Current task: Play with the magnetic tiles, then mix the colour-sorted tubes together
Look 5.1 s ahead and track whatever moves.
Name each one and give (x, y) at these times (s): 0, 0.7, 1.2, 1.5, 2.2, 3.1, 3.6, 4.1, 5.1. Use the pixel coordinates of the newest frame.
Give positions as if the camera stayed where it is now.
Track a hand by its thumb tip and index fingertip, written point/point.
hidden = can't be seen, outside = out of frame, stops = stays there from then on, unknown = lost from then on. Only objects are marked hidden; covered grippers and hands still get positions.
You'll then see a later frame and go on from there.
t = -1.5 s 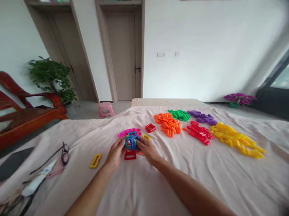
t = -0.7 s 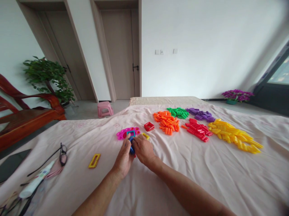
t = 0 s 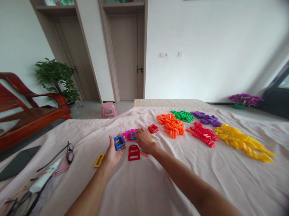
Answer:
stack of blue square tiles: (119, 143) (121, 142) (121, 143) (124, 145) (128, 146) (157, 135) (157, 136) stops
blue square tile: (133, 136) (133, 137) (135, 137) (131, 142) hidden hidden hidden hidden hidden
left hand: (112, 137)/(121, 135) (116, 136)/(123, 135) (116, 136)/(122, 135) (119, 137)/(128, 139) (122, 138)/(131, 142) (119, 135)/(120, 133) (118, 137)/(118, 135) (117, 137)/(117, 135) (120, 138)/(119, 137)
right hand: (136, 139)/(136, 139) (136, 137)/(132, 137) (138, 134)/(133, 133) (132, 137)/(127, 136) (127, 155)/(125, 137) (158, 140)/(154, 129) (159, 142)/(153, 132) (149, 129)/(153, 123) (150, 124)/(156, 121)

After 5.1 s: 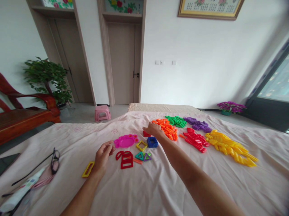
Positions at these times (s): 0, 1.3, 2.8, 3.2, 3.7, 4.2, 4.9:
stack of yellow square tiles: (142, 146) (142, 146) (146, 152) (148, 151) stops
red rectangular tiles: (127, 162) (127, 162) (127, 162) (127, 162) (127, 162) (125, 168) (127, 173)
red semicircular tile: (127, 154) (127, 154) (127, 154) (127, 154) (127, 154) (127, 154) (124, 161)
left hand: (113, 144)/(112, 143) (113, 145)/(111, 142) (114, 145)/(112, 142) (113, 145)/(112, 142) (113, 145)/(112, 142) (115, 147)/(115, 144) (127, 171)/(126, 161)
right hand: (144, 129)/(150, 127) (153, 145)/(150, 139) (147, 157)/(149, 158) (149, 155)/(148, 154) (129, 170)/(127, 158) (129, 172)/(130, 168) (131, 169)/(130, 169)

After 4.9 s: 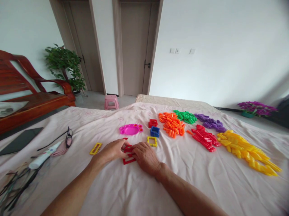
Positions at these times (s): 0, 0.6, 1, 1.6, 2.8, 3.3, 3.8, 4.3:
red rectangular tiles: (129, 158) (130, 159) (130, 159) (132, 159) (135, 147) (138, 146) (136, 146) (138, 154)
yellow rectangular tile: (96, 149) (96, 149) (96, 149) (96, 149) (115, 144) hidden hidden hidden
left hand: (129, 156)/(130, 147) (126, 142)/(125, 141) unknown
right hand: (133, 155)/(132, 155) (134, 156)/(132, 155) (134, 157)/(133, 156) (132, 163)/(132, 158) (136, 152)/(137, 143) (141, 144)/(141, 139) (134, 152)/(135, 144) (135, 160)/(133, 141)

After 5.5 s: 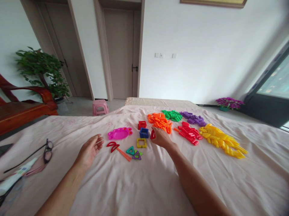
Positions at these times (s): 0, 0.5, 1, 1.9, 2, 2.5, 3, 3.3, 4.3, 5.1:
purple triangular tile: (137, 155) (137, 155) (137, 155) (137, 155) (137, 155) (137, 154) (138, 154) (142, 154) (147, 151) (144, 152)
left hand: (98, 136)/(100, 136) (100, 139)/(99, 139) (101, 140)/(101, 139) (102, 140)/(102, 139) stops
right hand: (153, 138)/(152, 128) (152, 141)/(149, 128) (153, 137)/(150, 127) (141, 148)/(140, 148) (140, 149)/(139, 148) (137, 161)/(136, 152) (141, 157)/(137, 156) (142, 160)/(139, 160) (146, 154)/(143, 153) (144, 153)/(144, 154)

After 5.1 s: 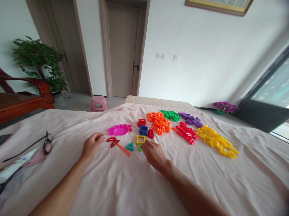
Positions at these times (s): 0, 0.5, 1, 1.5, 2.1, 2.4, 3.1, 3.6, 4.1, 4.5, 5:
purple triangular tile: (143, 148) (142, 149) hidden hidden (144, 145) (146, 145) (136, 151) (139, 154) (136, 157) (137, 157) (152, 140)
lime green triangular tile: (140, 148) (141, 148) (141, 150) (140, 150) (140, 150) (135, 157) (135, 159) (135, 158) (135, 158) (136, 159) hidden
left hand: (105, 136)/(104, 136) (105, 137)/(105, 136) (129, 153)/(132, 152) (131, 156)/(136, 151) (136, 156)/(138, 155) (134, 159)/(135, 159) (131, 159)/(134, 152) (131, 158)/(134, 151) (132, 158)/(133, 155) (132, 158)/(133, 156) (124, 147)/(125, 145)
right hand: (144, 149)/(143, 149) (143, 153)/(143, 151) (140, 156)/(141, 151) (140, 153)/(137, 151) (140, 143)/(138, 142) (141, 144)/(140, 142) (138, 157)/(136, 155) (138, 160)/(136, 150) (138, 163)/(131, 153) (137, 165)/(132, 152) (149, 144)/(148, 134)

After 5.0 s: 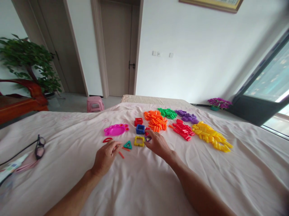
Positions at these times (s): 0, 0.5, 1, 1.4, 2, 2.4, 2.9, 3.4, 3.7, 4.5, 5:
teal triangular tiles: (128, 145) (128, 145) (128, 145) (128, 145) (127, 141) (129, 139) (129, 140) (133, 139) stops
red semicircular tile: (107, 140) (107, 140) (107, 140) (107, 140) (107, 140) (107, 140) (107, 139) (106, 141) (105, 141) (125, 124) (132, 128)
red semicircular tile: (111, 144) (111, 144) (111, 144) (111, 144) (111, 144) (111, 144) (110, 142) (109, 141) (110, 141) (125, 124) (133, 128)
left hand: (120, 147)/(121, 145) (105, 138)/(106, 136) (102, 137)/(103, 138) (104, 138)/(105, 139) (103, 138)/(104, 138) (103, 138)/(105, 139) (109, 144)/(107, 137) (109, 144)/(108, 140) (109, 144)/(108, 141) (106, 139)/(105, 135) (105, 138)/(105, 137)
right hand: (146, 142)/(145, 133) (149, 145)/(150, 141) (141, 146)/(140, 142) (139, 145)/(139, 141) (131, 142)/(126, 140) (129, 141)/(127, 137) (126, 143)/(126, 138) (112, 141)/(114, 139) (112, 142)/(112, 140) (127, 125)/(125, 124) (132, 124)/(129, 123)

